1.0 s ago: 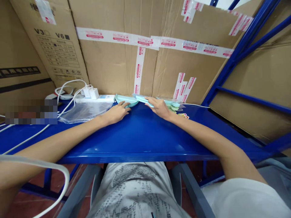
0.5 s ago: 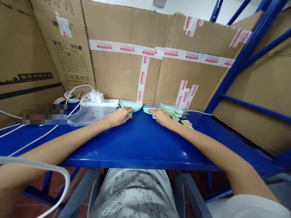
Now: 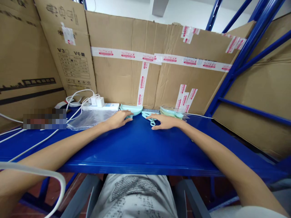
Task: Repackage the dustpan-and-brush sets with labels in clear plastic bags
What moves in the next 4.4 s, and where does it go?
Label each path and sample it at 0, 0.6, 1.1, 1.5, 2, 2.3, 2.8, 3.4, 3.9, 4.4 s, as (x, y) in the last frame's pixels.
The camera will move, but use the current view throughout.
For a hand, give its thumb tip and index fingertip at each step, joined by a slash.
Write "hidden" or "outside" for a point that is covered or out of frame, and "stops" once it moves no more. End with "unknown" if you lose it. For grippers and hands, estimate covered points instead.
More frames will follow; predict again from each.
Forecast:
light blue hand brush: (172, 111) (172, 111) (172, 111) (172, 111) (172, 111) (175, 100) (153, 108) (148, 107) (147, 119) (142, 123)
light blue dustpan: (173, 113) (173, 113) (173, 113) (173, 113) (173, 113) (177, 103) (157, 111) (153, 110) (151, 122) (146, 127)
clear plastic bag: hidden hidden hidden hidden hidden (174, 103) (159, 115) (148, 110) (150, 122) (182, 99)
yellow-green paper label: hidden hidden hidden hidden hidden hidden (142, 107) (133, 107) (134, 118) (131, 117)
left hand: (132, 119)/(134, 115) (132, 119)/(134, 115) (132, 119)/(134, 115) (133, 119)/(134, 115) (132, 114)/(133, 111) (130, 110)/(131, 109) (131, 103)/(134, 102) (130, 104)/(129, 103) (137, 114)/(135, 116) (135, 115)/(133, 119)
right hand: (153, 129)/(146, 119) (150, 122)/(149, 121) (150, 122)/(146, 121) (155, 113)/(153, 110) (175, 115)/(177, 115) (184, 99)/(186, 103) (170, 106)/(177, 104) (163, 111)/(165, 105) (160, 108)/(159, 114) (200, 88)/(196, 92)

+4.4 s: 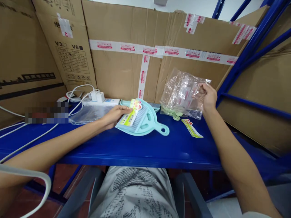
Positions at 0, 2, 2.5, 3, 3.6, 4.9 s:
light blue hand brush: (141, 118) (144, 134) stops
light blue dustpan: (145, 122) (149, 138) stops
clear plastic bag: (183, 94) (91, 114) (94, 116) stops
yellow-green paper label: (131, 113) (135, 130) (133, 131) (138, 136) (150, 123) (190, 126)
left hand: (135, 110)/(134, 115) (106, 113)/(103, 105) (105, 121)/(105, 112) (105, 121)/(110, 111) unknown
right hand: (202, 82)/(198, 86) (147, 125)/(143, 123) (145, 139)/(137, 129) (145, 133)/(138, 130) (155, 115)/(153, 106) (187, 120)/(191, 116)

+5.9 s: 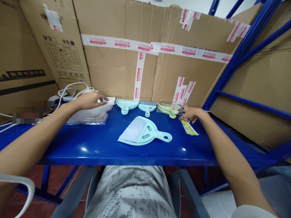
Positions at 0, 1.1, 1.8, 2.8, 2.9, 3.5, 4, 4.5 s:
light blue hand brush: (140, 131) (130, 91) (137, 90) (143, 105) (143, 105) (147, 104) stops
light blue dustpan: (145, 134) (131, 96) (125, 102) stops
left hand: (108, 103)/(107, 102) (111, 102)/(111, 103) (120, 107)/(124, 103) (124, 114)/(130, 110) (124, 114)/(130, 110) (123, 115)/(125, 116) (121, 117)/(125, 117) (122, 112)/(125, 113)
right hand: (179, 121)/(181, 108) (136, 100)/(138, 102) (137, 96)/(140, 97) (144, 118)/(143, 106) (146, 118)/(142, 105) (156, 103)/(157, 95) (167, 112)/(174, 110) (167, 115)/(174, 113)

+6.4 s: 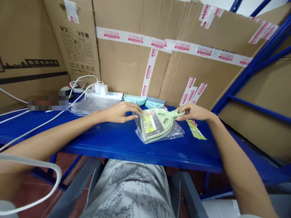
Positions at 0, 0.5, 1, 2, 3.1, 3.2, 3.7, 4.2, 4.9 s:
yellow-green paper label: (149, 122) (149, 124) (149, 122) (150, 121) (153, 121) (153, 121) (154, 122) (147, 121) (127, 97)
left hand: (138, 117)/(143, 118) (137, 120)/(139, 120) (134, 119)/(141, 123) (141, 116)/(143, 117) (139, 121)/(143, 116) (138, 122)/(145, 116) (140, 119)/(153, 117) (142, 117)/(144, 118) (130, 96)/(129, 96)
right hand: (175, 120)/(184, 120) (175, 121)/(176, 122) (176, 126)/(178, 127) (176, 127)/(178, 127) (176, 127)/(178, 127) (176, 127)/(178, 127) (176, 127)/(178, 127) (175, 127)/(178, 127) (176, 125)/(178, 124)

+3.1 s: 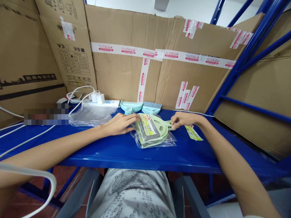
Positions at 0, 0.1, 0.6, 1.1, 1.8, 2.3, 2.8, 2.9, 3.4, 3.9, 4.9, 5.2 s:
yellow-green paper label: (149, 125) (149, 125) (150, 126) (143, 126) (123, 105) (142, 116) (147, 122) (147, 122) (148, 118) (152, 128) (192, 129) (192, 131)
left hand: (135, 127)/(139, 122) (135, 127)/(141, 121) (136, 125)/(149, 122) (138, 123)/(140, 123) (124, 103)/(123, 103) (138, 120)/(140, 120) (139, 120)/(145, 114) (139, 120)/(145, 114) (138, 120)/(141, 116) (134, 119)/(137, 120) (130, 116)/(137, 111) (131, 116)/(137, 111)
right hand: (172, 130)/(174, 130) (172, 130)/(174, 130) (172, 130)/(174, 130) (171, 130)/(174, 130) (172, 128)/(174, 127) (156, 117)/(152, 104) (154, 119)/(148, 110) (154, 119)/(149, 111) (157, 114)/(156, 111) (148, 125)/(152, 125) (188, 128)/(191, 127) (183, 126)/(190, 124)

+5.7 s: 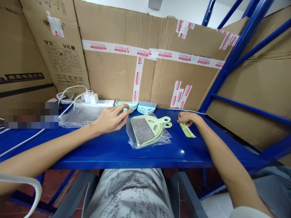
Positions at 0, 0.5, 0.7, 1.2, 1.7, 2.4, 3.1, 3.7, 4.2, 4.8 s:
green dustpan-and-brush sets: (149, 130) (149, 130) (148, 130) (144, 132) (143, 130) (138, 114) (136, 113) (135, 118) (146, 133) (145, 131)
clear plastic bag: (149, 134) (149, 134) (148, 134) (133, 134) (130, 132) (132, 115) (137, 108) (141, 81) (176, 58) (165, 84)
left hand: (127, 116)/(132, 111) (128, 117)/(133, 113) (130, 120)/(135, 116) (142, 158)/(150, 153) (139, 153)/(145, 148) (126, 111)/(130, 112) (121, 97)/(119, 97) (131, 121)/(132, 100) (136, 142)/(145, 130) (138, 142)/(145, 125)
right hand: (178, 124)/(179, 122) (164, 111)/(164, 113) (156, 119)/(154, 116) (155, 129)/(152, 122) (156, 125)/(153, 122) (156, 107)/(157, 109) (154, 99)/(156, 98) (164, 70)/(166, 67) (197, 56)/(202, 53) (182, 69)/(183, 65)

